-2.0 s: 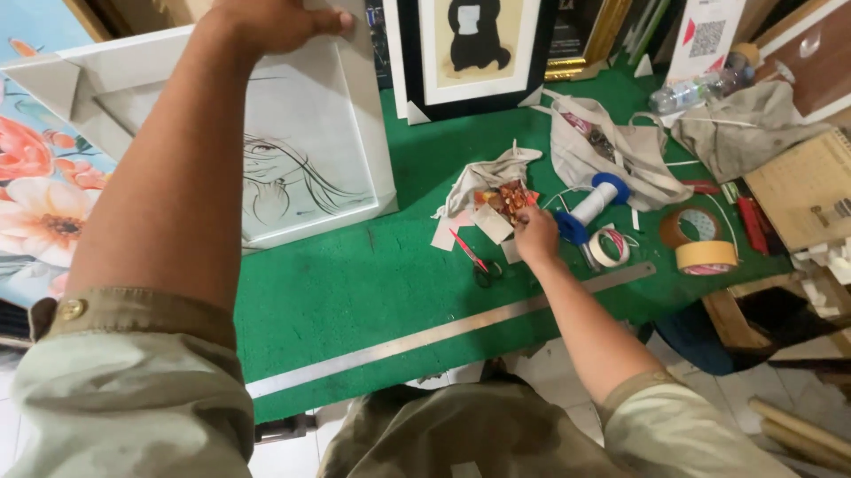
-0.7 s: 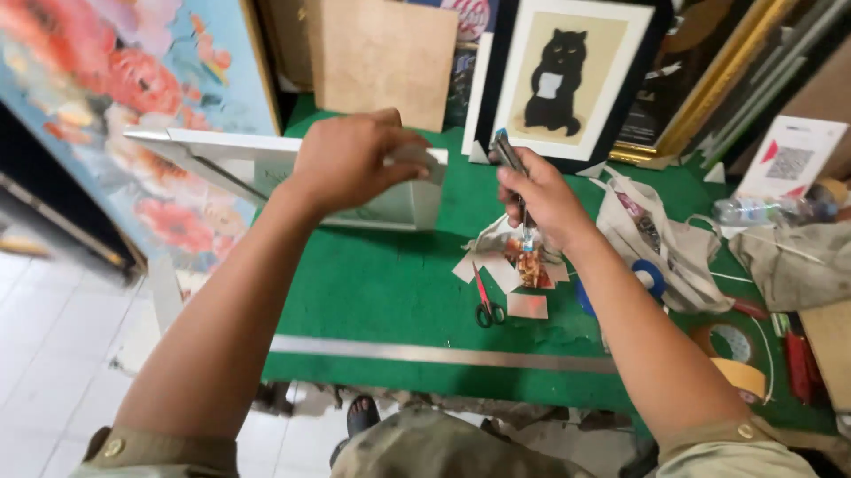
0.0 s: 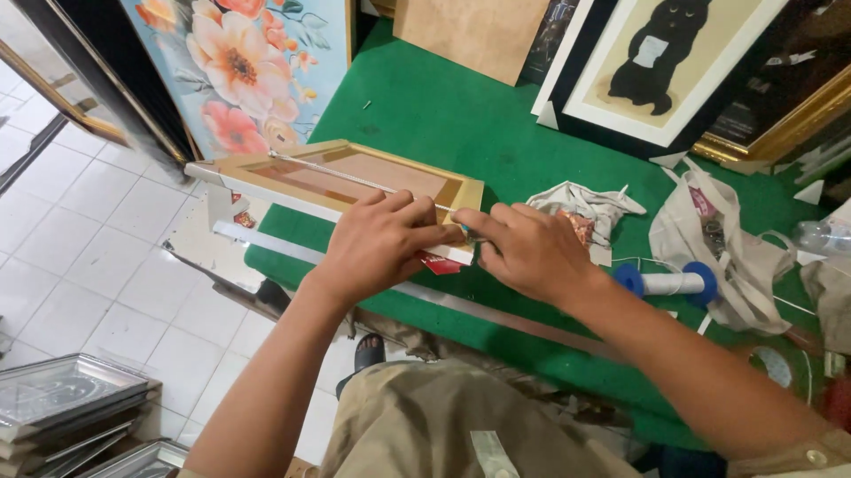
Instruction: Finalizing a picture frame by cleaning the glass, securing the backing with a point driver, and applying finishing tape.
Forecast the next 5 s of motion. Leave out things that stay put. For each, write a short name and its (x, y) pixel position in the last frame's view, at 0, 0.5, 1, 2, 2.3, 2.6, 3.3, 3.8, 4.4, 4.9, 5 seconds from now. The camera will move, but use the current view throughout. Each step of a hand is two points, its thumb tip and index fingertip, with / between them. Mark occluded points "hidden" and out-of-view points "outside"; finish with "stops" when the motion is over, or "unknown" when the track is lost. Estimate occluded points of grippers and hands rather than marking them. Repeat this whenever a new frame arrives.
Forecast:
white framed portrait sketch: (339, 193) (340, 188) (336, 181) (407, 123) (405, 81) (424, 77) (405, 164) (400, 159) stops
metal stapler with blue tips: (468, 232) (460, 229) (505, 202) (519, 149) (523, 121) (530, 92) (488, 163) (433, 170) (477, 216) (606, 246) (640, 259)
grey cardboard strip with red printed back: (439, 263) (441, 258) (441, 247) outside (288, 57) (314, 35) (364, 118) (414, 175) stops
left hand: (428, 251)/(450, 236) (424, 244)/(435, 236) (431, 235)/(450, 226) (231, 15)/outside (280, 59)/(302, 51) (304, 28)/(325, 58) (356, 118)/(358, 122) (430, 188)/(430, 183) (468, 230)/(472, 230) (592, 254)/(594, 240) (633, 265)/(635, 253)
right hand: (487, 238)/(457, 210) (469, 252)/(461, 218) (506, 197)/(499, 215) (487, 144)/(498, 138) (505, 96)/(514, 101) (526, 44)/(530, 60) (482, 135)/(506, 138) (433, 155)/(441, 155) (494, 213)/(497, 205) (630, 244)/(633, 249) (656, 254)/(664, 259)

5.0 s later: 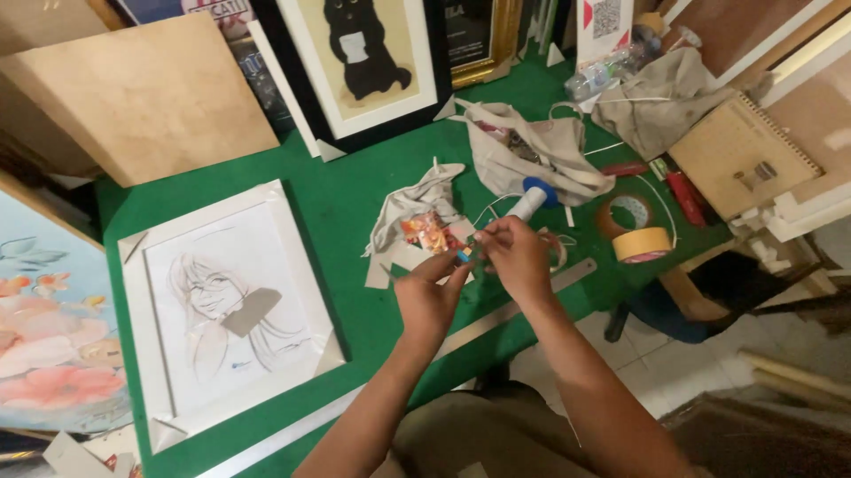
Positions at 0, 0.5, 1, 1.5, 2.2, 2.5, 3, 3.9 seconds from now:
metal stapler with blue tips: (471, 252) (548, 194) (540, 171) (540, 169) (523, 150) (525, 153) (528, 151) (514, 173)
left hand: (469, 265)/(462, 257) (552, 192)/(552, 185) (552, 159)/(551, 153) (548, 159)/(551, 149) (525, 153)/(527, 142) (529, 149)/(535, 139) (526, 150)/(532, 141) (511, 191)/(501, 185)
right hand: (479, 236)/(488, 232) (532, 171)/(534, 173) (523, 151)/(520, 157) (532, 150)/(528, 160) (535, 142)/(528, 139) (532, 139)/(527, 138) (530, 146)/(531, 146) (583, 182)/(572, 180)

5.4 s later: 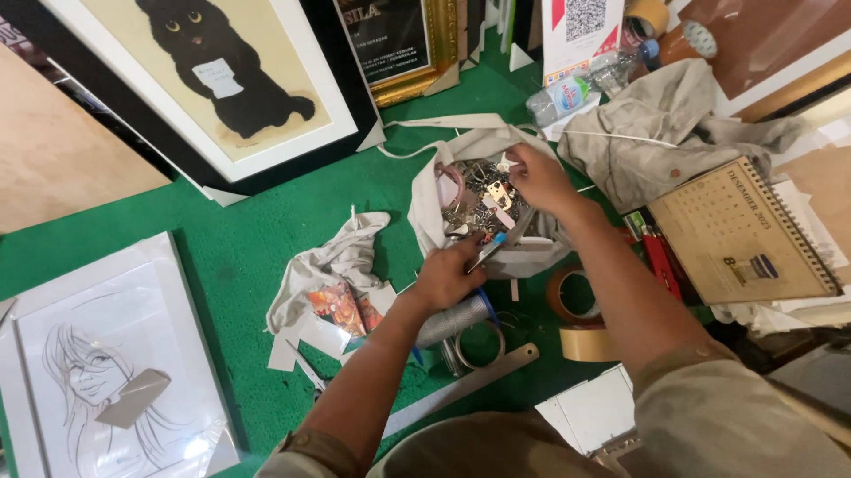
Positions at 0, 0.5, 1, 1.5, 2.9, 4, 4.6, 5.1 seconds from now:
metal stapler with blue tips: (487, 251) (487, 246) (485, 245) (495, 243) outside (72, 459) (114, 425) (104, 427)
small green staple box: (636, 224) hidden hidden hidden outside (144, 462) (173, 435) (171, 426)
left hand: (486, 274)/(477, 259) (484, 265)/(476, 255) (490, 267)/(484, 264) (510, 262)/(514, 262) outside/(85, 475) (133, 470)/(137, 438) (170, 440)/(173, 408) (158, 439)/(165, 409)
right hand: (509, 176)/(505, 152) (625, 211)/(624, 203) (634, 219)/(631, 232) (626, 226)/(635, 221) (133, 464)/(144, 424) (189, 433)/(200, 414) (222, 407)/(209, 404) (209, 377)/(227, 402)

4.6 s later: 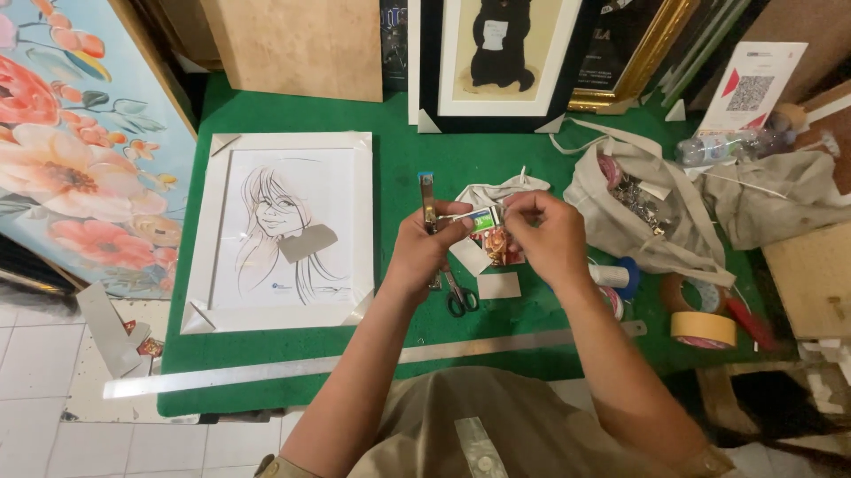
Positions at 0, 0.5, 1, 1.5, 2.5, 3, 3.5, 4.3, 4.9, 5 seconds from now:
metal stapler with blue tips: (428, 203) (428, 200) (433, 200) (439, 202) (595, 228) (490, 207) (318, 223) (269, 193) (242, 185) (242, 188)
left hand: (470, 225)/(466, 211) (471, 218)/(466, 206) (471, 220)/(466, 209) (479, 225)/(475, 212) (600, 230)/(605, 228) (497, 214)/(492, 195) (330, 227)/(326, 214) (280, 206)/(278, 191) (247, 189)/(247, 180) (247, 193)/(247, 182)
right hand: (512, 217)/(505, 211) (511, 194)/(509, 219) (498, 209)/(495, 219) (499, 216)/(505, 226) (730, 278)/(726, 278) (549, 214)/(548, 197) (359, 225)/(349, 197) (293, 214)/(283, 173) (288, 209)/(278, 187) (304, 209)/(305, 178)

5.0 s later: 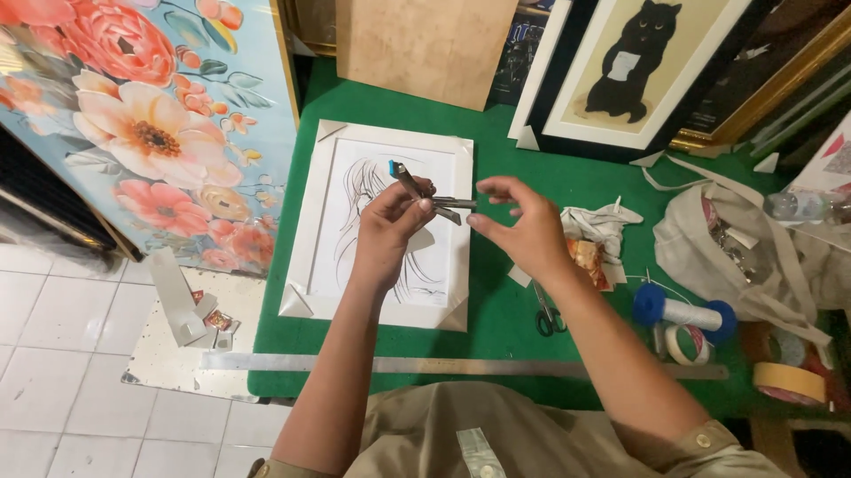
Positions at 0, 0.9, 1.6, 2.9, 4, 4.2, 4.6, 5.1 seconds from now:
white framed portrait sketch: (372, 223) (372, 223) (372, 223) (372, 223) (359, 177) (368, 196) (375, 236) (380, 247)
metal stapler with blue tips: (425, 195) (436, 203) (444, 207) (490, 220) (505, 146) (526, 161) (571, 205) (543, 233)
grey cardboard strip with red printed back: (420, 239) hidden hidden (460, 185) (467, 89) (493, 112) (541, 159) (553, 216)
left hand: (432, 201)/(430, 190) (443, 221)/(430, 205) (453, 221)/(437, 208) (454, 190)/(446, 158) (439, 51)/(429, 44) (475, 78)/(446, 83) (526, 194)/(515, 139) (569, 207)/(512, 164)
right hand: (472, 222)/(478, 192) (443, 200)/(446, 211) (462, 200)/(460, 210) (477, 197)/(486, 197) (482, 124)/(497, 128) (494, 142)/(512, 129) (550, 172)/(568, 160) (526, 224)/(533, 212)

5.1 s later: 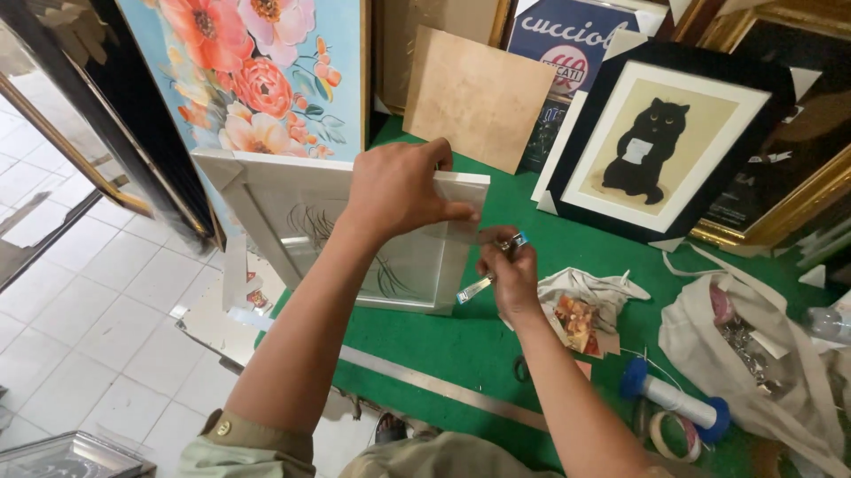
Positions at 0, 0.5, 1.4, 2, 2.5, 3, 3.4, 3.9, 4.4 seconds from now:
metal stapler with blue tips: (495, 259) (497, 238) (509, 239) (499, 225) (508, 234) (503, 211) (503, 189) (521, 220) (524, 183)
grey cardboard strip with red printed back: (461, 219) (467, 198) (482, 177) (465, 190) (475, 203) (455, 220) (460, 208) (461, 229) (461, 175)
left hand: (474, 215)/(437, 176) (451, 202)/(452, 174) (479, 193)/(450, 169) (469, 201)/(452, 167) (455, 207)/(452, 165) (440, 198)/(452, 156) (442, 196)/(452, 156) (460, 175)/(451, 159) (452, 190)/(448, 158)
right hand: (482, 249)/(488, 239) (482, 220)/(493, 217) (500, 205)/(526, 188) (480, 201)/(507, 199) (509, 214)/(521, 209) (476, 201)/(487, 190) (468, 190)/(493, 166) (499, 199)/(502, 201) (510, 160)/(519, 163)

